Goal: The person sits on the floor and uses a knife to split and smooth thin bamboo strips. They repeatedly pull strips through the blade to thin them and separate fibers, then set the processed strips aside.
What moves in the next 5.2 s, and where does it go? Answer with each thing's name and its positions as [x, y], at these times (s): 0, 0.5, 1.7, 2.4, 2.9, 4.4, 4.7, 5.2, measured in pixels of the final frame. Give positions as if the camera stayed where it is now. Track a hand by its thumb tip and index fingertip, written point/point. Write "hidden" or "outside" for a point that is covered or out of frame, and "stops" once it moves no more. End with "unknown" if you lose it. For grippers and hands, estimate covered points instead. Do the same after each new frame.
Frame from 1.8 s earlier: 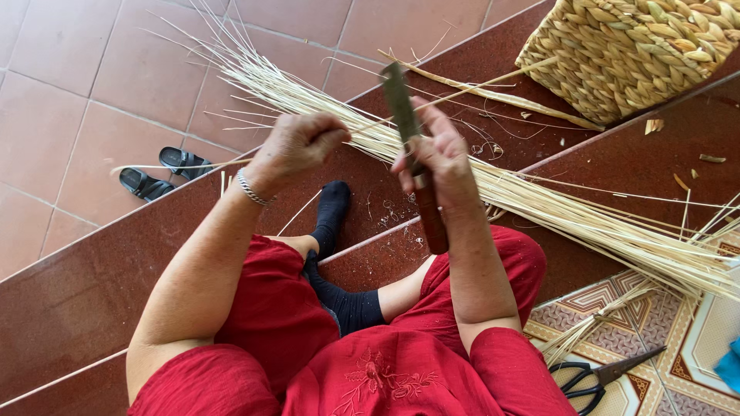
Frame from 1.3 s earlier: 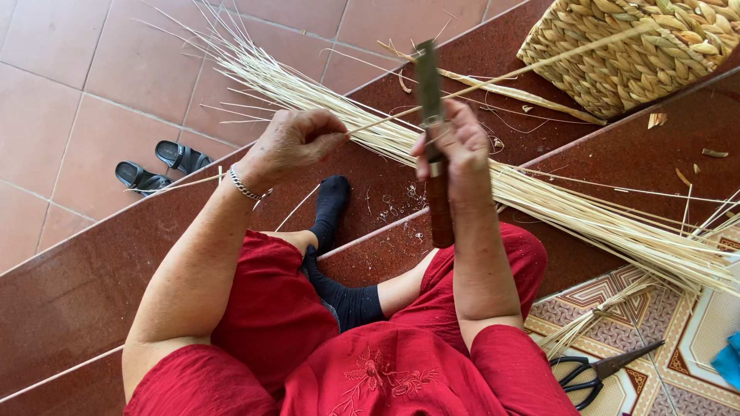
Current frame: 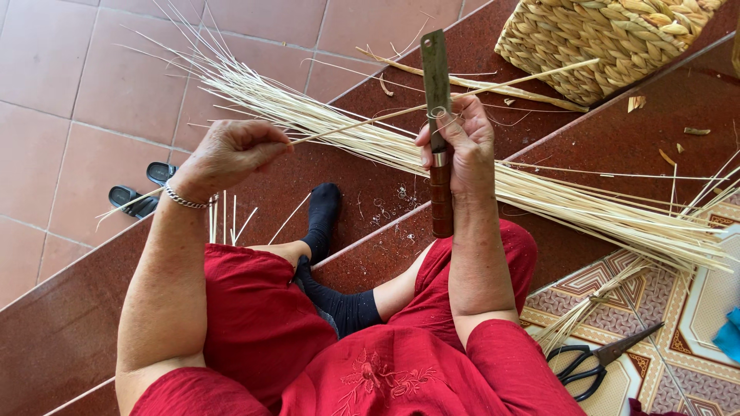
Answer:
wooden-handled knife: [438, 135] [486, 128] [454, 129] [381, 160] [409, 147] [513, 129] [494, 125] [438, 135]
thin bamboo strip: [335, 129] [301, 134] [397, 106] [360, 135] [339, 141] [325, 130] [302, 119] [391, 106]
left hand: [284, 148]/[290, 146] [260, 149]/[265, 146] [309, 144]/[313, 143] [326, 154]/[331, 147] [307, 160]/[315, 152] [246, 150]/[252, 148] [268, 138]/[270, 133] [311, 148]/[317, 141]
right hand: [442, 110]/[444, 104] [497, 103]/[497, 101] [458, 101]/[453, 83] [375, 140]/[372, 127] [407, 126]/[407, 114] [524, 106]/[524, 103] [509, 100]/[510, 67] [440, 108]/[435, 87]

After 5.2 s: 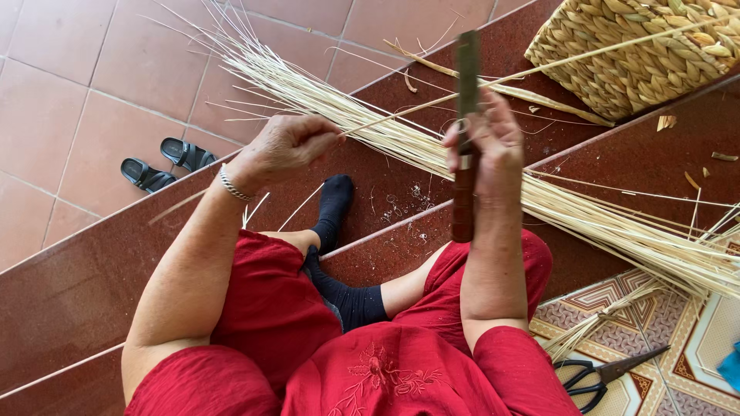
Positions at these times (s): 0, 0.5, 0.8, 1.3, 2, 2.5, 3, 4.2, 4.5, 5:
wooden-handled knife: [466, 139] [382, 178] [404, 164] [435, 147] [398, 166] [438, 145] [402, 163] [413, 179] [402, 183] [410, 171]
thin bamboo strip: [422, 105] [346, 150] [352, 148] [326, 144] [431, 120] [389, 116] [364, 105] [397, 95] [373, 107] [405, 130]
left hand: [337, 139]/[343, 134] [352, 149]/[363, 139] [351, 153]/[354, 149] [327, 149]/[332, 141] [348, 146]/[354, 141] [316, 123]/[317, 115] [346, 109]/[353, 100] [357, 136]/[359, 126] [339, 134]/[347, 126] [381, 145]/[382, 140]
right hand: [471, 112]/[468, 91] [376, 157]/[370, 136] [399, 140]/[395, 126] [436, 121]/[434, 112] [395, 144]/[391, 129] [444, 120]/[445, 113] [408, 142]/[403, 123] [411, 158]/[401, 121] [403, 165]/[391, 125] [407, 152]/[404, 131]

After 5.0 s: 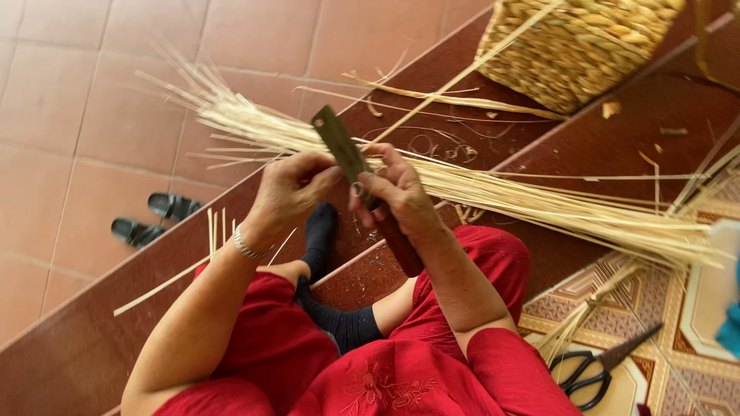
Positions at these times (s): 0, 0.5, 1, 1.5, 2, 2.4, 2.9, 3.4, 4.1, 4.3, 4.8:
wooden-handled knife: [369, 193] [386, 174] [360, 194] [406, 163] [397, 167] [439, 151] [449, 148] [363, 189] [369, 184] [419, 152] [392, 175]
thin bamboo strip: [358, 155] [330, 170] [330, 170] [318, 161] [350, 147] [316, 148] [380, 127] [349, 133] [297, 140] [316, 129] [306, 160]
left hand: [338, 172]/[339, 167] [323, 178]/[322, 172] [315, 178]/[316, 169] [276, 179]/[278, 174] [284, 180]/[287, 174] [237, 175]/[238, 167] [256, 167]/[257, 165] [278, 163]/[281, 159] [277, 156]/[277, 151] [269, 154]/[270, 148] [281, 168]/[280, 158]
right hand: [362, 175]/[357, 156] [381, 155]/[381, 140] [352, 172]/[349, 161] [405, 137]/[404, 124] [394, 142]/[392, 131] [445, 126]/[446, 113] [454, 124]/[456, 98] [355, 173]/[344, 133] [362, 166]/[355, 130] [419, 127]/[428, 89] [383, 150]/[379, 122]

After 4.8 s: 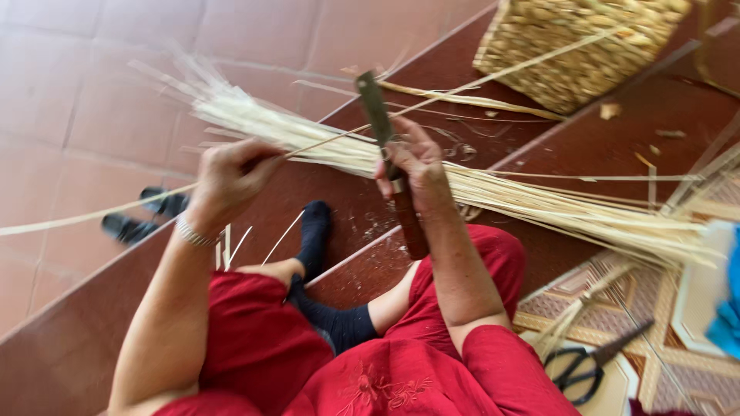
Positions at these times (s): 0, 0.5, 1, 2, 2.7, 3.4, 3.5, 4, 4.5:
wooden-handled knife: [393, 168] [377, 179] [421, 168] [453, 152] [467, 146] [446, 164] [420, 174] [435, 166] [446, 166]
thin bamboo strip: [306, 149] [296, 164] [284, 169] [298, 150] [286, 148] [207, 152] [232, 136] outside outside
left hand: [281, 157]/[281, 147] [254, 182]/[252, 177] [224, 186]/[223, 182] [235, 162]/[236, 156] [228, 161]/[227, 156] [239, 139]/[232, 138] [235, 137]/[229, 138] outside outside
right hand: [386, 142]/[382, 113] [374, 162]/[367, 137] [424, 142]/[417, 121] [461, 131]/[453, 121] [474, 121]/[469, 120] [454, 131]/[442, 104] [420, 147]/[407, 110] [429, 140]/[427, 128] [429, 145]/[429, 136]

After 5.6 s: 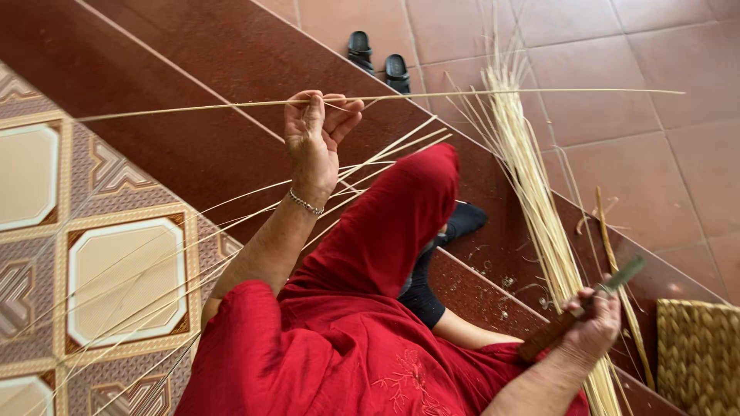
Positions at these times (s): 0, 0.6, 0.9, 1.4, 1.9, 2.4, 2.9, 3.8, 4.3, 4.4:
wooden-handled knife: [582, 309] [510, 267] [513, 265] [609, 315] [701, 387] outside outside [605, 328] [618, 362] [619, 371]
thin bamboo strip: [364, 98] [476, 181] [471, 172] [453, 158] [468, 156] [394, 92] [320, 112] [187, 224] hidden hidden
left hand: [311, 98]/[316, 95] [477, 186]/[484, 181] [470, 169]/[482, 170] [441, 150]/[454, 150] [402, 112]/[410, 113] [323, 61]/[331, 64] [280, 106]/[288, 106] [153, 229]/[149, 254] [441, 75]/[443, 80] [564, 116]/[586, 110]
right hand: [605, 294]/[608, 277] [528, 251]/[525, 207] [529, 252]/[537, 214] [644, 304]/[669, 289] outside outside outside [634, 313]/[635, 314] [648, 364]/[647, 355] [648, 375]/[646, 368]

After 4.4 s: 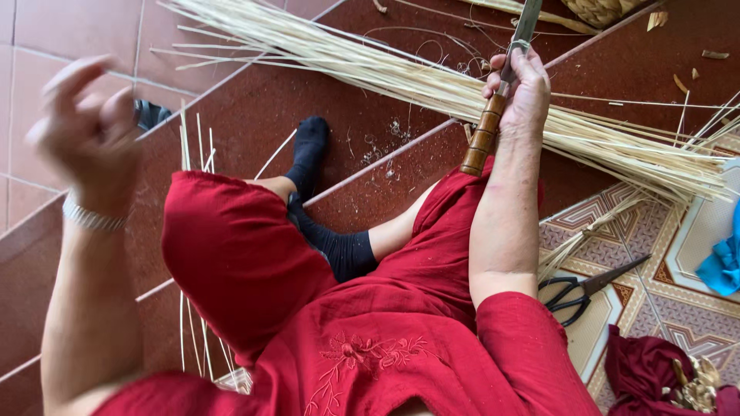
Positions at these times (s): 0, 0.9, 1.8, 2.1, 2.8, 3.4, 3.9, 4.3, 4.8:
wooden-handled knife: [505, 79] [503, 63] [461, 102] [455, 107] [441, 77] [439, 78] [423, 81] [494, 64] [426, 80]
thin bamboo strip: hidden [399, 65] outside outside outside [388, 24] [412, 34] [398, 29] [376, 40]
left hand: [114, 92]/[102, 69] [399, 59]/[400, 59] outside outside outside [374, 33]/[372, 28] [380, 48]/[376, 42] [336, 47]/[337, 43] [357, 51]/[358, 39]
right hand: [520, 49]/[515, 44] [518, 30]/[514, 17] [462, 68]/[459, 39] [457, 79]/[449, 44] [445, 45]/[442, 3] [442, 46]/[441, 2] [424, 55]/[415, 26] [510, 35]/[506, 4] [428, 49]/[420, 22]

